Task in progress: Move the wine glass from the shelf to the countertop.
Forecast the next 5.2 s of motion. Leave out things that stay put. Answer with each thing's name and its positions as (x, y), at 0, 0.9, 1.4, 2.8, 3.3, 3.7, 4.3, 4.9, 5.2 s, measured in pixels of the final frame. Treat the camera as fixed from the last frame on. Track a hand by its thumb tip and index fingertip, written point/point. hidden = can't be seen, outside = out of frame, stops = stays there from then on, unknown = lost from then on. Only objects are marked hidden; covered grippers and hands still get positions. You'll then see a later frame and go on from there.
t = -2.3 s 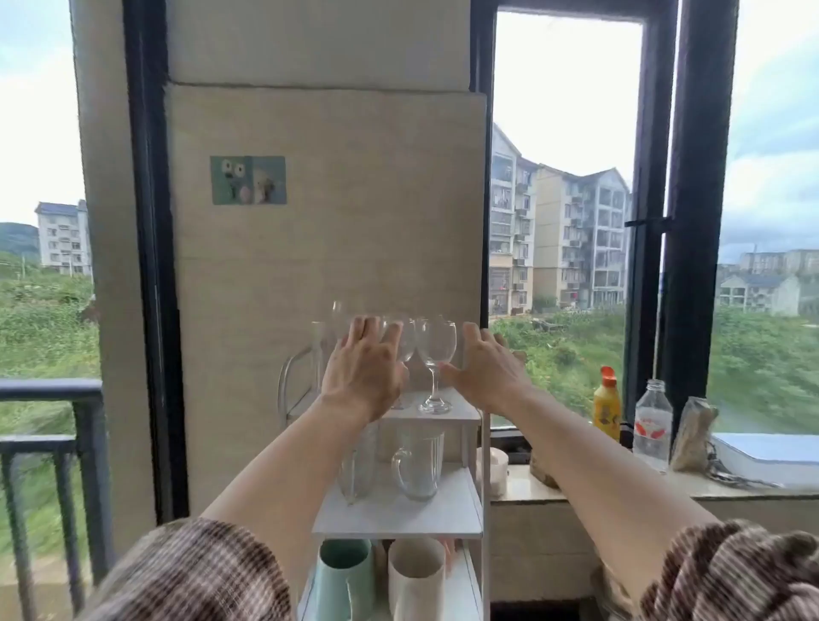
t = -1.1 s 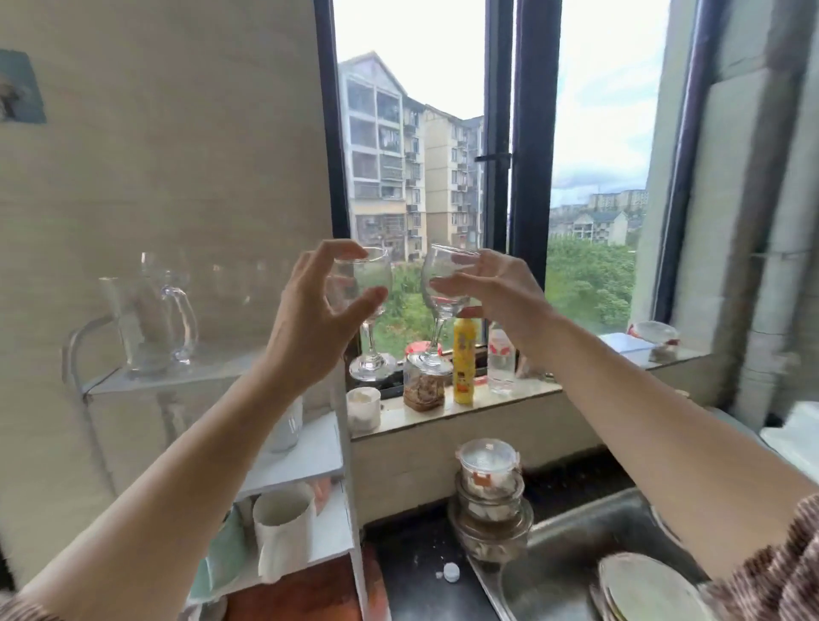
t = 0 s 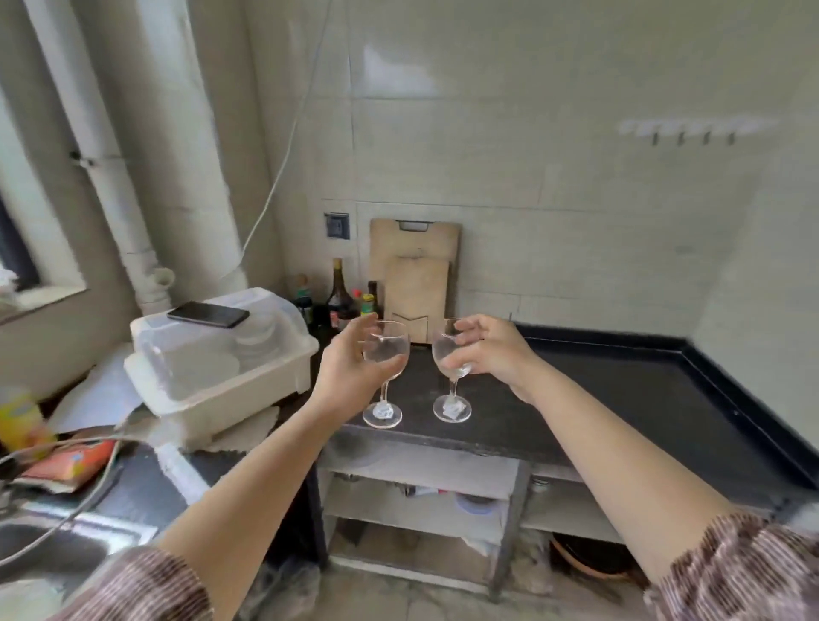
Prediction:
small wine glass: (385, 368) (517, 313) (519, 322) (514, 328) stops
small wine glass: (453, 365) (549, 316) (539, 325) (530, 331) stops
left hand: (405, 357)/(377, 314) (528, 311)/(515, 293) (526, 322)/(523, 310) (463, 314)/(454, 306) (340, 376)/(321, 368) (18, 560)/outside unknown
right hand: (441, 365)/(449, 329) (542, 314)/(549, 301) (536, 324)/(539, 312) (478, 311)/(477, 305) (372, 358)/(366, 347) (101, 494)/(103, 459) unknown

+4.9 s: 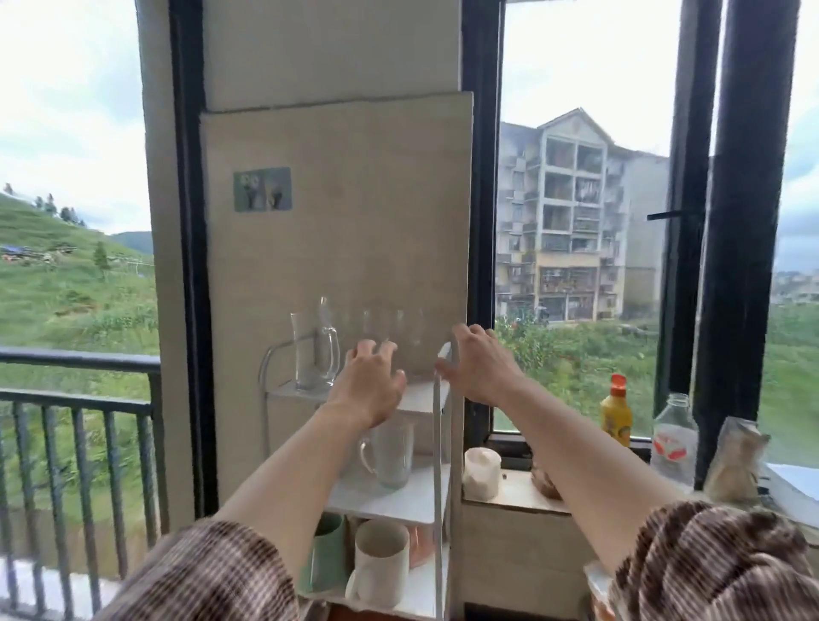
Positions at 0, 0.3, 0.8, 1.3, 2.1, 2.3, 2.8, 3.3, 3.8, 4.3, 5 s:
small wine glass: (365, 330) (368, 334) (371, 338) (393, 291) outside hidden hidden hidden hidden hidden hidden
small wine glass: (407, 335) (407, 335) (405, 335) (431, 293) outside hidden hidden hidden hidden hidden hidden
left hand: (400, 369)/(392, 344) (382, 322)/(379, 301) (386, 326)/(381, 317) (411, 287)/(396, 258) outside unknown
right hand: (435, 360)/(453, 338) (416, 325)/(427, 304) (400, 326)/(411, 324) (430, 285)/(441, 282) outside unknown

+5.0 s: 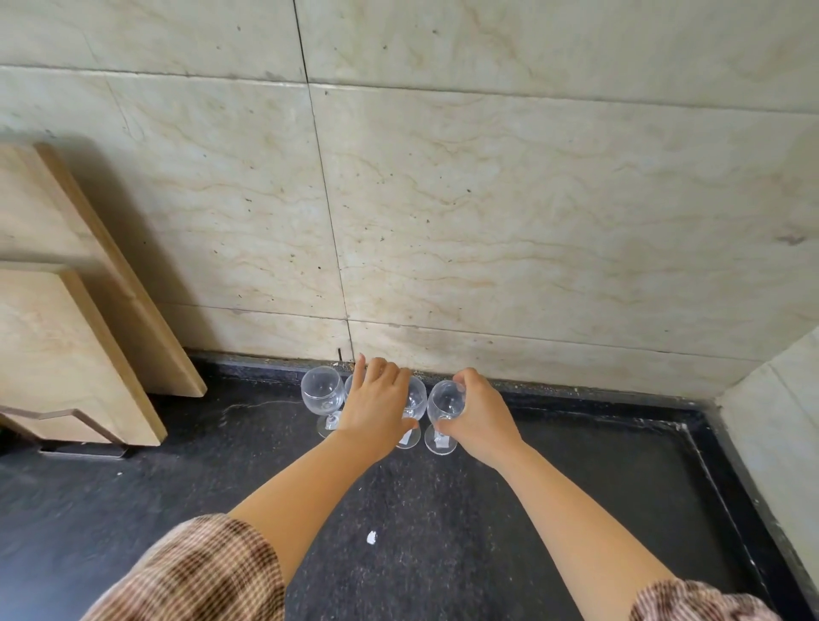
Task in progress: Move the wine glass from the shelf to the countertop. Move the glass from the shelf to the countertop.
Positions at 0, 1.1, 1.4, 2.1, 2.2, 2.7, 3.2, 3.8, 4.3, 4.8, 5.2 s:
left hand: (419, 412)/(408, 368) outside unknown
right hand: (434, 420)/(450, 383) outside unknown

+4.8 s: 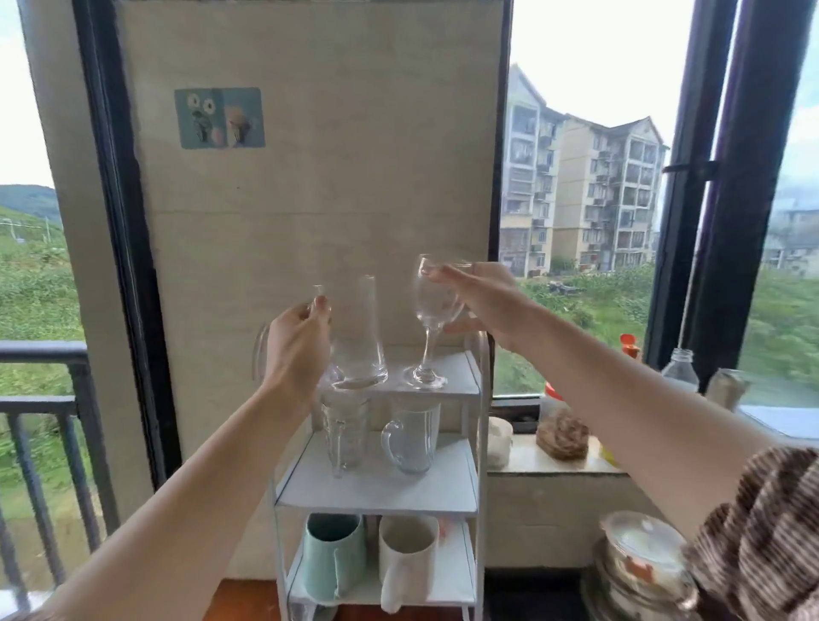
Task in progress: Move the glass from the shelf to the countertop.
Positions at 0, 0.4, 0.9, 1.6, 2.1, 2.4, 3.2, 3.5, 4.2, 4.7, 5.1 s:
large wine glass: (434, 314) (750, 440) hidden hidden hidden hidden hidden hidden hidden hidden hidden
tall smooth glass mug: (352, 333) (609, 425) hidden hidden hidden hidden hidden hidden hidden hidden hidden
left hand: (326, 297)/(331, 313) (569, 369)/(584, 378) unknown
right hand: (424, 275)/(434, 292) (770, 389)/(736, 378) unknown

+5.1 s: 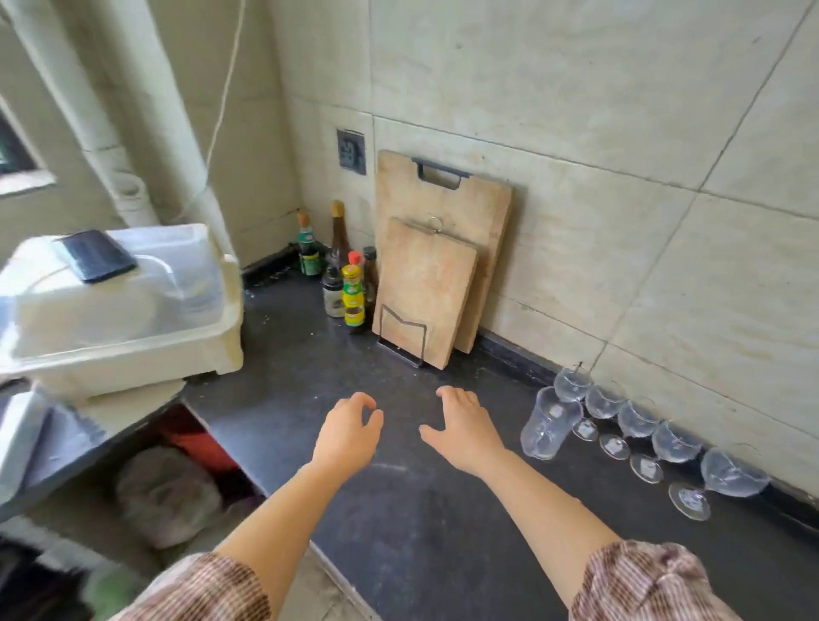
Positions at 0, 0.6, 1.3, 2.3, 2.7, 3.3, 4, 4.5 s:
left hand: (376, 406)/(372, 402) outside unknown
right hand: (421, 420)/(438, 389) outside unknown

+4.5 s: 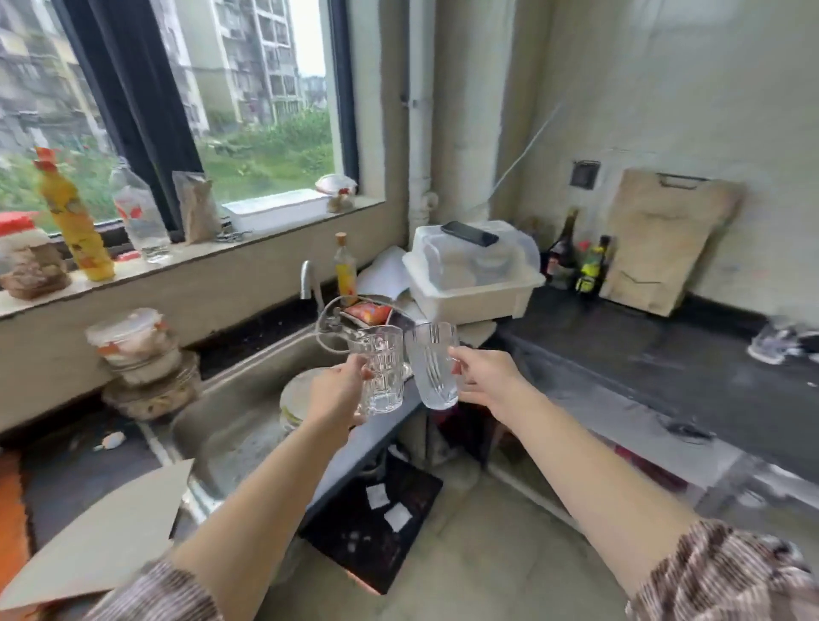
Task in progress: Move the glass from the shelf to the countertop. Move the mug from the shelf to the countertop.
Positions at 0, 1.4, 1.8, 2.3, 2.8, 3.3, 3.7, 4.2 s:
grid-patterned glass mug: (379, 369) (808, 348) outside outside outside stops
ribbed glass mug: (434, 365) outside outside outside outside stops
left hand: (362, 357)/(374, 372) (813, 334)/(817, 348) outside outside outside outside/(812, 351) (765, 325)/(750, 330) (624, 360)/(600, 356)
right hand: (445, 353)/(450, 370) outside outside outside outside outside (795, 331)/(800, 336) (657, 361)/(647, 350)

